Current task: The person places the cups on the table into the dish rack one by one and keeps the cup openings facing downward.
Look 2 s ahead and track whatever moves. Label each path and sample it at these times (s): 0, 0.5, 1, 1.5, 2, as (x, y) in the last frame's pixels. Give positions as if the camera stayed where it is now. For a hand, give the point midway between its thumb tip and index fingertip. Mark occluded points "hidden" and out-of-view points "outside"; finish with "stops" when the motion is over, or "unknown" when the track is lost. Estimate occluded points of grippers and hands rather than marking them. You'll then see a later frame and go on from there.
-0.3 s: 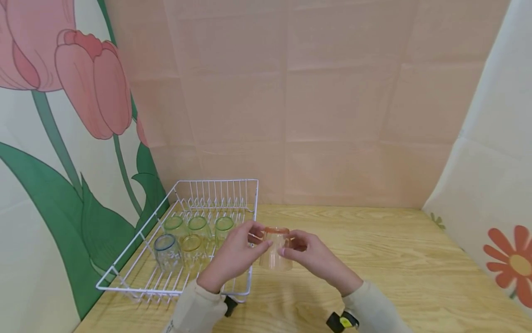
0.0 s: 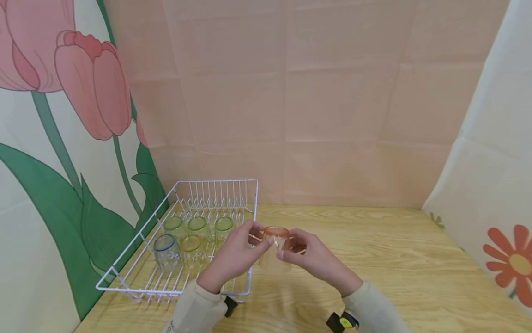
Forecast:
clear orange-tinted cup: (275, 245) (273, 245) (267, 248) (240, 244) (216, 239)
left hand: (284, 235) (287, 240) (284, 243) (256, 234) (228, 232)
right hand: (293, 246) (289, 250) (285, 252) (300, 243) (316, 253)

